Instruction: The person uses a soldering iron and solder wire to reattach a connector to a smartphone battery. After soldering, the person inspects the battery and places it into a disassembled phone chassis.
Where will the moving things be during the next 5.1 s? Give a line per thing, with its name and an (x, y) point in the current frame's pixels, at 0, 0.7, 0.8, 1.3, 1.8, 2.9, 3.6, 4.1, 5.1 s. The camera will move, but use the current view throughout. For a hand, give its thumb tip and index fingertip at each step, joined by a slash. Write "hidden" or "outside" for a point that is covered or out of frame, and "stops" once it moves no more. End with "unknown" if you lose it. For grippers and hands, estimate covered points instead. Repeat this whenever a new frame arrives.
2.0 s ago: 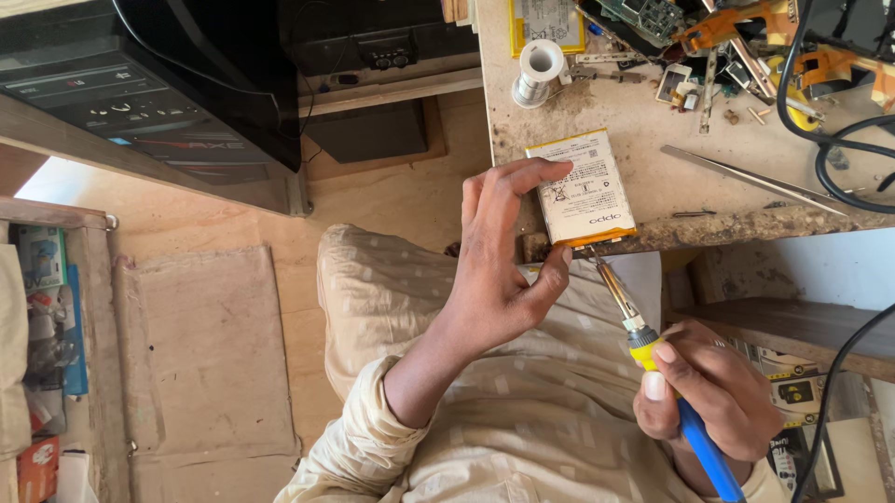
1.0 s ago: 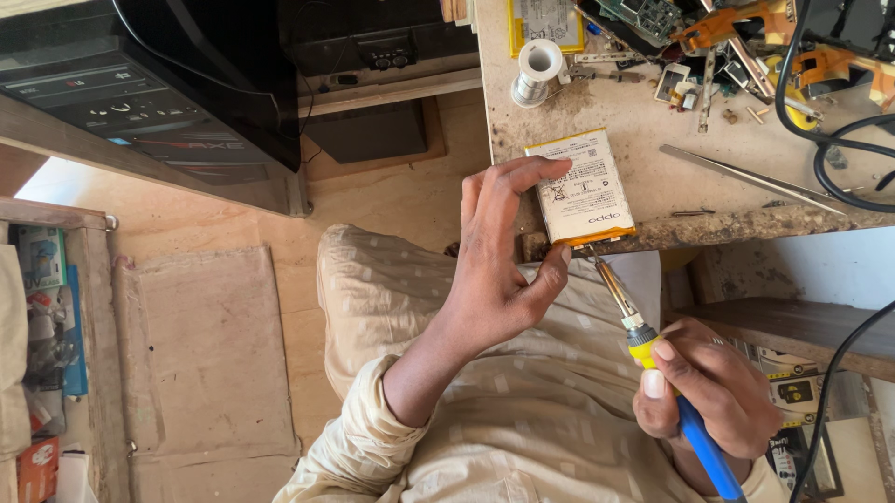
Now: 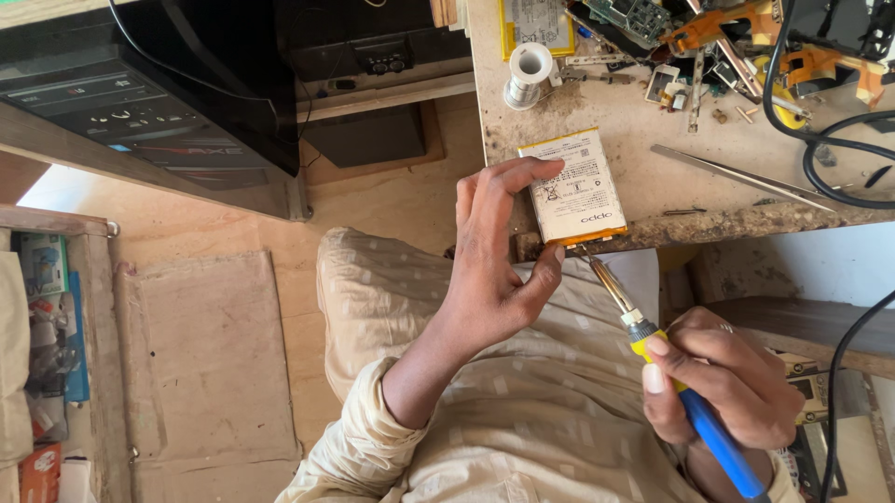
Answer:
blue and yellow soldering iron: (649, 347) (672, 334) (674, 331) (680, 322) (660, 338) (642, 346) (650, 342) (646, 341) (639, 346)
right hand: (663, 355)/(666, 339) (709, 345)/(690, 332) (711, 342)/(692, 332) (721, 329)/(694, 326) (700, 350)/(694, 330) (661, 356)/(664, 334) (675, 351)/(671, 324) (673, 352)/(669, 328) (660, 356)/(660, 336)

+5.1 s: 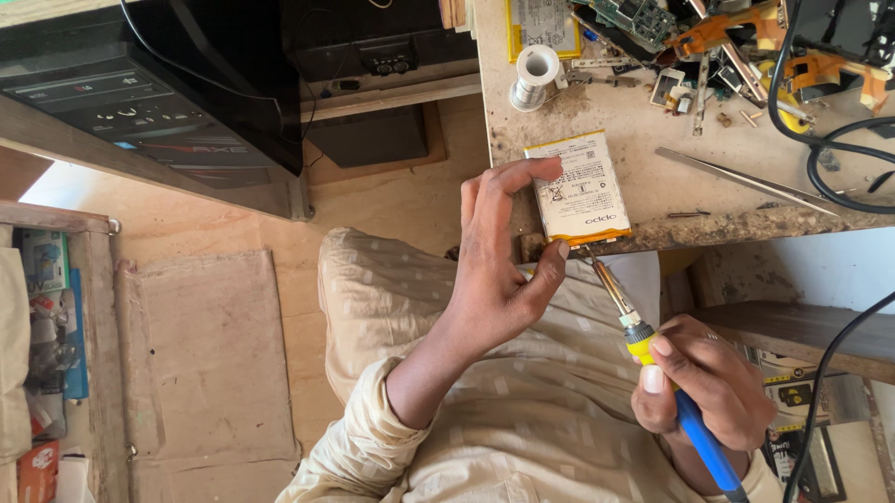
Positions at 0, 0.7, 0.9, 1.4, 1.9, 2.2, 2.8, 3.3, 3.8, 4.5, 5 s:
blue and yellow soldering iron: (643, 349) (654, 341) (637, 351) (634, 348) (651, 343) (680, 358) (646, 348) (645, 348) (646, 349) (638, 353) (635, 354)
right hand: (664, 359)/(664, 340) (705, 341)/(699, 319) (673, 362)/(674, 338) (658, 363)/(656, 347) (680, 360)/(677, 337) (687, 374)/(687, 325) (659, 357)/(654, 327) (680, 358)/(675, 330) (680, 359)/(677, 333) (667, 369)/(663, 345) (639, 364)/(650, 337)

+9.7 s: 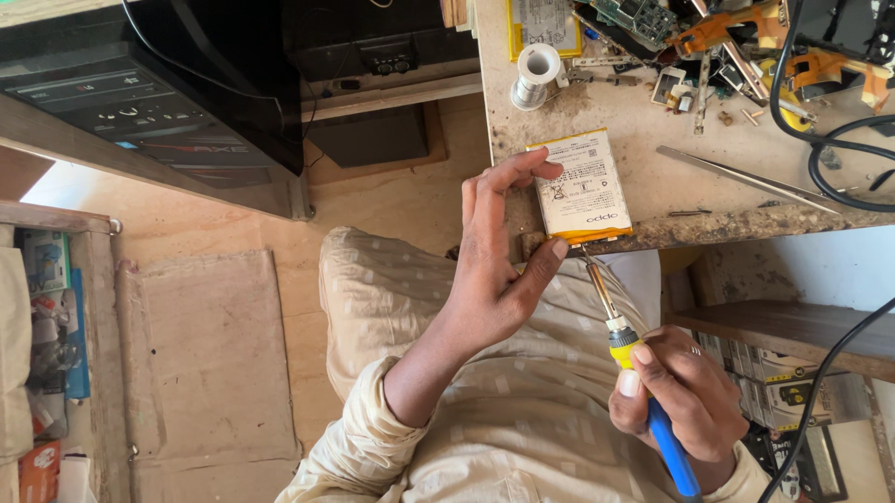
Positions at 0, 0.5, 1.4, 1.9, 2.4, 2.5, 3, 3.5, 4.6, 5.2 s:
blue and yellow soldering iron: (626, 354) (629, 355) (628, 358) (615, 360) (618, 356) (618, 356) (625, 356) (627, 353) (644, 348) (643, 349)
right hand: (635, 365)/(639, 343) (638, 368)/(644, 344) (639, 369)/(662, 364) (615, 367)/(621, 352) (619, 359)/(631, 350) (616, 358)/(629, 351) (635, 358)/(652, 348) (636, 356)/(657, 354) (637, 367)/(656, 344) (660, 356)/(683, 351)

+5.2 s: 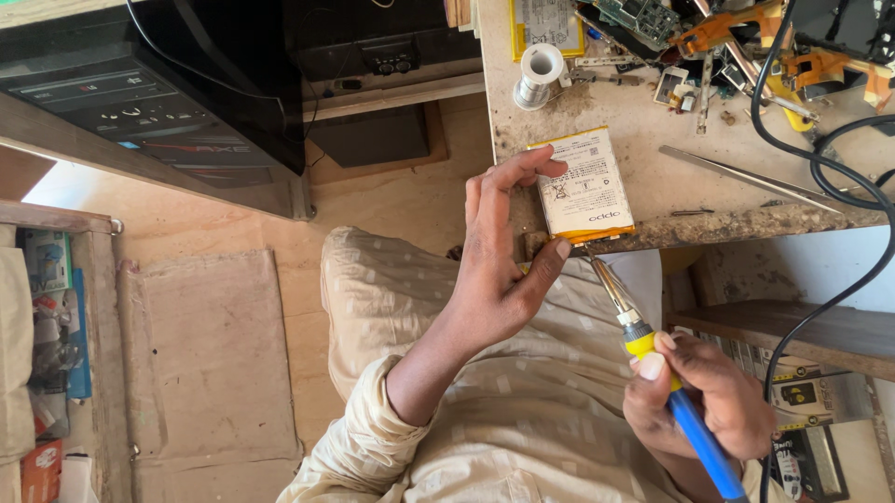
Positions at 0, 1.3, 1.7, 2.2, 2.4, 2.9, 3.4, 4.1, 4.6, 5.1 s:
blue and yellow soldering iron: (643, 347) (643, 351) (641, 350) (633, 349) (625, 349) (614, 345) stops
right hand: (660, 354)/(683, 349) (651, 361)/(672, 345) (647, 359)/(663, 340) (638, 351)/(647, 334) (626, 355)/(632, 340) (608, 352)/(611, 342) (609, 350)/(608, 343) stops

